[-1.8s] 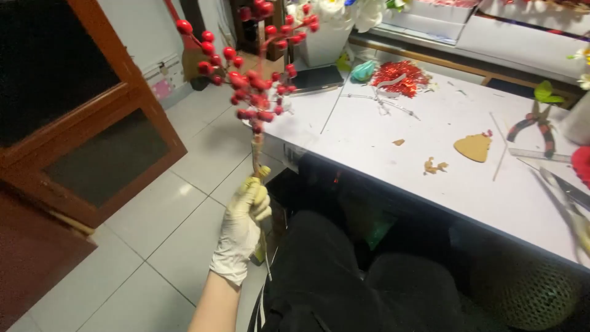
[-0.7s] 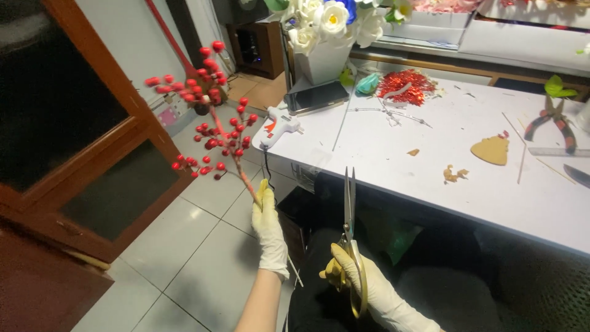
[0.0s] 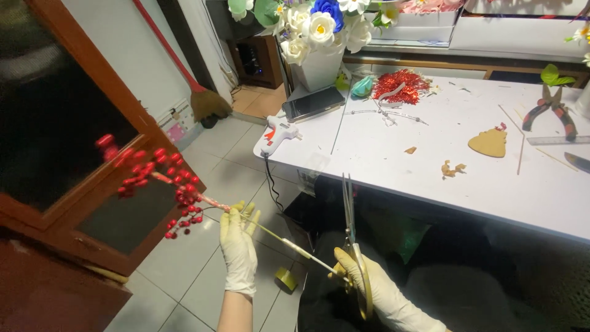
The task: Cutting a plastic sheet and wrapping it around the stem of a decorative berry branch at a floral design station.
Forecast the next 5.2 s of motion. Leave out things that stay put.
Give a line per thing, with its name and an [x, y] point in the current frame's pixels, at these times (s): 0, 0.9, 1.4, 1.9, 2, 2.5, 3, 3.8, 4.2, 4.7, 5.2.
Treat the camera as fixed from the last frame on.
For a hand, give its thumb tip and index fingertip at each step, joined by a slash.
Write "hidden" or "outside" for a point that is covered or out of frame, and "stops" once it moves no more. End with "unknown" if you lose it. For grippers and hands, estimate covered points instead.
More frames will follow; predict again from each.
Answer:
red berry branch: [187, 191] [219, 160] [218, 161] [232, 172] [239, 165] [245, 166] [233, 167] [268, 164] [264, 168] [261, 166] [262, 162]
gold-handled scissors: [352, 243] [351, 239] [349, 241] [347, 244] [347, 243] [348, 244] [335, 253] [329, 244] [357, 237] [351, 211] [355, 219]
left hand: [231, 211]/[239, 207] [247, 210]/[250, 205] [245, 211]/[248, 204] [272, 190]/[283, 186] [272, 187]/[289, 182] [285, 184]/[296, 197] [291, 194]/[290, 191] [291, 191]/[287, 198] [297, 193]/[287, 201] [296, 194]/[280, 207] [296, 195]/[280, 207]
right hand: [337, 247]/[336, 269] [333, 251]/[343, 254] [334, 255]/[336, 258] [333, 258]/[338, 258] [333, 257]/[337, 259] [334, 257]/[335, 262] [320, 258]/[320, 281] [317, 256]/[318, 271] [347, 259]/[361, 267] [348, 222]/[362, 243] [356, 227]/[369, 247]

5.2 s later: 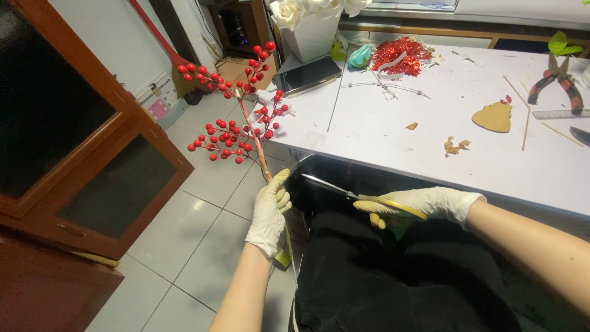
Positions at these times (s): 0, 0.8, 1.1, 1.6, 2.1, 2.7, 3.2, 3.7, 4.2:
gold-handled scissors: [355, 196] [355, 191] [354, 213] [350, 186] [338, 183] [344, 219] [293, 225] [285, 218] [284, 206]
right hand: [357, 204]/[370, 224] [355, 207]/[364, 215] [363, 232]/[368, 225] [382, 225]/[364, 213] [365, 210]/[352, 209] [356, 264]/[344, 257] [286, 235]/[273, 254] [274, 234]/[264, 247] [283, 224]/[266, 233]

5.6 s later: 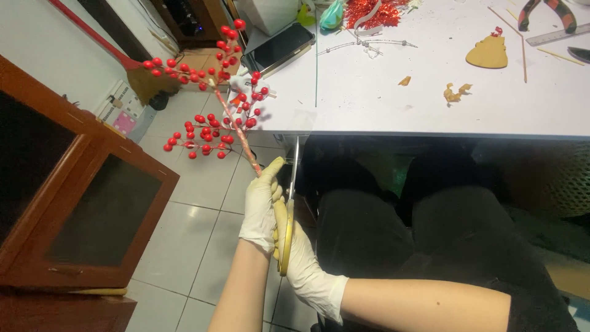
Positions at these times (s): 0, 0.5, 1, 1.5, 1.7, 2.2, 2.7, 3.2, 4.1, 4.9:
gold-handled scissors: [291, 196] [290, 196] [290, 200] [289, 199] [290, 202] [290, 192] [289, 188] [292, 188] [292, 187] [295, 182]
left hand: [280, 157]/[269, 175] [280, 158]/[265, 178] [282, 159]/[264, 178] [280, 159]/[269, 175] [280, 159]/[269, 174] [279, 158]/[269, 172] [280, 159]/[279, 164] [280, 159]/[265, 178] [279, 158]/[272, 174] [279, 158]/[268, 174]
right hand: [289, 218]/[280, 232] [288, 216]/[277, 226] [291, 220]/[280, 238] [284, 214]/[280, 239] [288, 219]/[278, 241] [289, 213]/[279, 226] [288, 206]/[276, 219] [288, 200]/[280, 223] [286, 198]/[277, 222] [291, 199]/[279, 215]

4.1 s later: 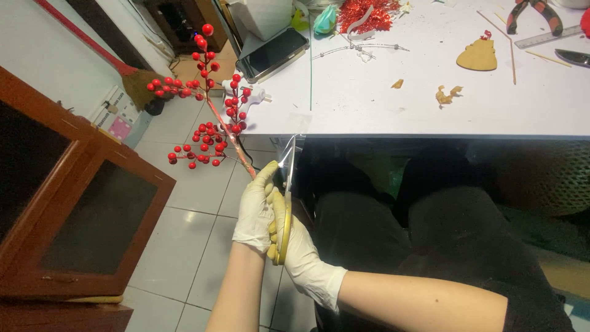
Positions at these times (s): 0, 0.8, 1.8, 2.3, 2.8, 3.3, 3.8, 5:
red berry branch: [232, 138] [232, 139] [232, 138] [232, 138] [216, 156] [200, 180] [227, 132] [409, 55]
gold-handled scissors: [288, 191] [290, 186] [289, 189] [289, 191] [328, 222] [371, 177] [408, 90] [437, 81]
clear plastic strip: [283, 155] [284, 157] [283, 156] [284, 155] [277, 164] [289, 159] [301, 153] [466, 107]
left hand: [274, 163]/[268, 178] [275, 163]/[264, 178] [274, 162]/[265, 178] [275, 162]/[263, 180] [249, 175]/[266, 165] [250, 187]/[234, 184] [289, 163]/[291, 148] [455, 104]/[454, 116]
right hand: [282, 202]/[273, 226] [287, 203]/[275, 219] [284, 198]/[270, 220] [283, 199]/[273, 223] [333, 245]/[331, 263] [378, 201]/[380, 218] [415, 118]/[426, 106] [456, 75]/[442, 59]

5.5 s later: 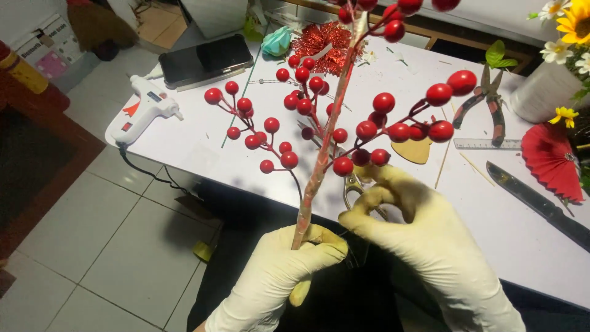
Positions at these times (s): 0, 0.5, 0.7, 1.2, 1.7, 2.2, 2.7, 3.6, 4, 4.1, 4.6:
red berry branch: [322, 161] [339, 172] [375, 184] [351, 171] [379, 220] [418, 224] [405, 210] [421, 224] [344, 194] [337, 186] [350, 204]
clear plastic strip: [355, 252] [363, 236] [367, 246] [379, 276] [394, 312] [368, 294] [364, 294] [357, 294] outside outside [356, 270]
left hand: [342, 249]/[343, 252] [355, 254]/[351, 242] [365, 262]/[359, 231] [319, 242]/[359, 246] [331, 289]/[346, 287] [344, 294]/[350, 285] [340, 280]/[348, 272] [348, 302]/[352, 284] [321, 272]/[325, 257] [317, 272]/[319, 260] [311, 280]/[316, 274]
right hand: [345, 217]/[350, 185] [383, 191]/[398, 170] [420, 194]/[442, 167] [486, 202]/[558, 183] [409, 291]/[481, 277] [380, 324]/outside [350, 284]/[349, 284] [420, 297]/[386, 236] outside outside [348, 282]/[360, 273]

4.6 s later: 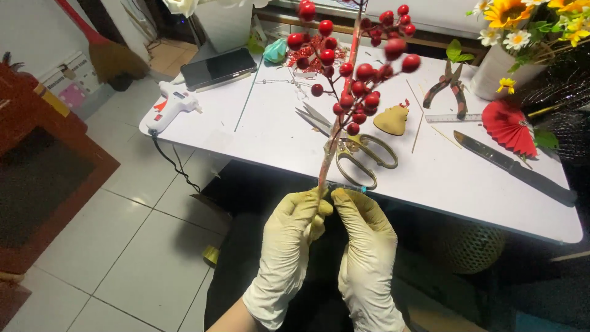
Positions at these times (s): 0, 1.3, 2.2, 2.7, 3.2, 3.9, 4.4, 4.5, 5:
red berry branch: [335, 136] [327, 136] [352, 143] [444, 174] [375, 135] [413, 126] [393, 97] [387, 96] [343, 89]
clear plastic strip: [343, 188] [332, 201] [336, 199] [333, 193] [331, 187] [338, 184] [343, 181] [345, 175] hidden
left hand: [309, 196]/[314, 196] [309, 195]/[320, 207] [319, 207]/[332, 166] [382, 235]/[391, 201] [367, 200]/[360, 191] [255, 285]/[219, 173] [340, 210]/[352, 190] [342, 211]/[352, 190] [323, 193]/[324, 173]
right hand: [338, 198]/[347, 193] [336, 215]/[344, 211] [338, 210]/[343, 201] [356, 203]/[390, 149] [362, 172]/[358, 168] [375, 162]/[375, 151] [366, 154]/[360, 143] [364, 154]/[357, 143] [330, 165]/[342, 163]

